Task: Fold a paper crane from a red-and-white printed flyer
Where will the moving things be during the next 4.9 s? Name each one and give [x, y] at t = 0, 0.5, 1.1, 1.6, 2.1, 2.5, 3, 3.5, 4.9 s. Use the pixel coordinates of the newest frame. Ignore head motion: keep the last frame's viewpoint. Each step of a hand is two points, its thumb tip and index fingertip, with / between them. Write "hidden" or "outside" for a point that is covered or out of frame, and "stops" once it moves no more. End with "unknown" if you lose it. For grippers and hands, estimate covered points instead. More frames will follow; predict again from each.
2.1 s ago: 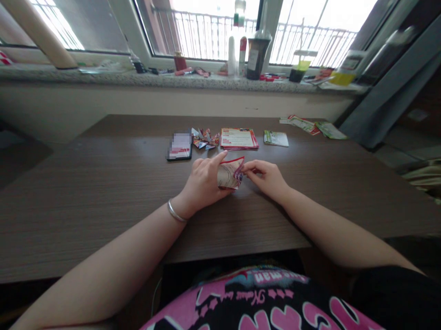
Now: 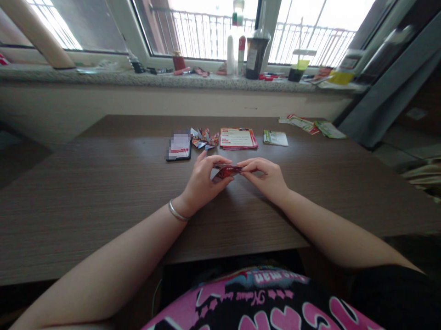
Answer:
left hand: [231, 178]/[227, 163] [232, 176]/[231, 168] [230, 173]/[229, 167] [233, 175]/[232, 171] [233, 176]/[231, 169] [231, 176]/[229, 171] [229, 173]/[229, 171] [230, 173]/[228, 173] [232, 177]/[230, 178]

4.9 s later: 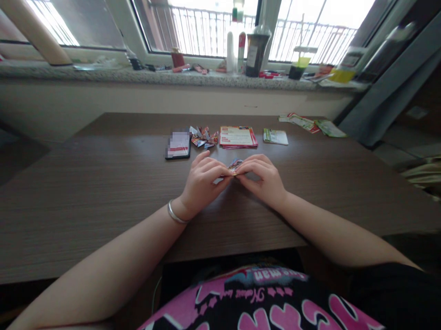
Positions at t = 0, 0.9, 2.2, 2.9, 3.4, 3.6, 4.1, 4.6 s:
red-and-white printed flyer sheet: [234, 169] [234, 173] [233, 166] [233, 165] [233, 160] [231, 158] [226, 163] [229, 167]
left hand: [232, 176]/[230, 177] [232, 177]/[231, 179] [229, 176]/[229, 179] [230, 176]/[229, 176] [222, 168]/[221, 168] [219, 165]/[220, 164] [210, 167]/[215, 165] [212, 165]/[215, 161]
right hand: [238, 176]/[235, 176] [237, 176]/[238, 179] [241, 174]/[240, 175] [241, 174]/[241, 175] [246, 170]/[246, 171] [245, 171]/[243, 172] [247, 169]/[243, 165] [246, 169]/[241, 160]

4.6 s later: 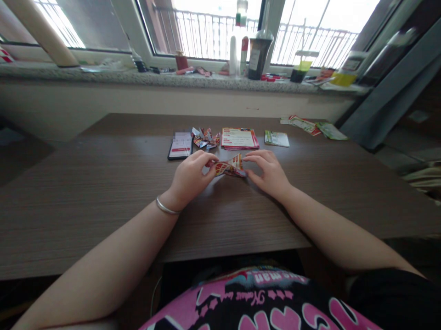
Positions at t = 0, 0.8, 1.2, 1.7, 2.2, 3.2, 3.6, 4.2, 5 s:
left hand: [214, 166]/[218, 161] [228, 184]/[231, 168] [225, 182]/[229, 177] [223, 176]/[220, 178] [229, 191]/[232, 190] [230, 198]/[240, 190] [231, 200]/[241, 193] [233, 202]/[246, 192] [233, 203]/[247, 192]
right hand: [248, 170]/[243, 161] [242, 182]/[239, 180] [242, 185]/[238, 183] [242, 183]/[240, 185] [243, 181]/[240, 181] [243, 173]/[242, 171] [244, 172]/[243, 171] [246, 169]/[245, 165] [245, 166]/[245, 160]

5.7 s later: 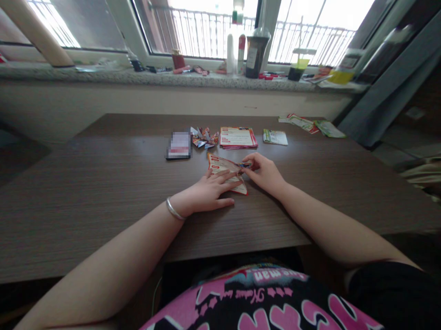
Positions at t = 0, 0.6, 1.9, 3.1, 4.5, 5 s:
left hand: [232, 203]/[242, 182] [230, 200]/[235, 177] [233, 187]/[240, 158] [232, 179]/[231, 151] [234, 175]/[232, 170] [230, 174]/[232, 172]
right hand: [243, 170]/[243, 164] [249, 168]/[250, 168] [245, 174]/[242, 173] stops

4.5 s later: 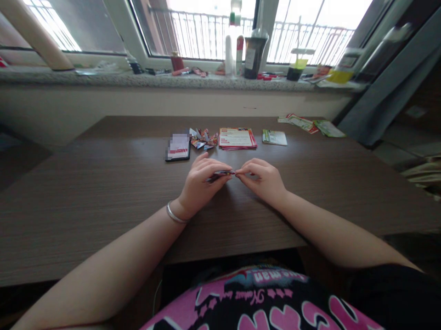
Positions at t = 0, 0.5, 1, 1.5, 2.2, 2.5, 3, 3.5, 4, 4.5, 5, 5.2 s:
red-and-white printed flyer sheet: [225, 174] [231, 173] [231, 173] [232, 173] [234, 172] stops
left hand: [232, 177]/[231, 172] [229, 176]/[230, 174] [226, 174]/[229, 171] [225, 174]/[232, 170] [225, 175]/[232, 174] [230, 177]/[230, 177] [230, 177]/[230, 177] [229, 180]/[231, 180] [229, 182]/[227, 187] [229, 183]/[228, 188] [224, 179]/[227, 178] [219, 174]/[223, 172]

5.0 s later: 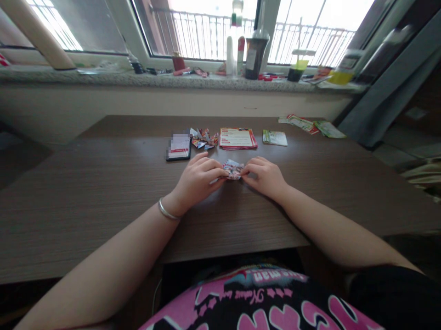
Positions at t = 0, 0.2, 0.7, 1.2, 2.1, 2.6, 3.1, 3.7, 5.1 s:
left hand: [224, 178]/[228, 177] [220, 173]/[224, 172] [217, 174]/[225, 171] [221, 174]/[222, 175] [229, 191]/[240, 185] [229, 192]/[236, 189] [228, 191]/[237, 187] [220, 177]/[217, 180] [226, 192]/[239, 191]
right hand: [242, 175]/[242, 177] [245, 173]/[245, 175] [241, 178]/[242, 178] [240, 177]/[238, 175] [245, 167]/[242, 149] [238, 178]/[229, 165] [251, 161]/[248, 163] [246, 177]/[240, 179] [243, 176]/[241, 176]

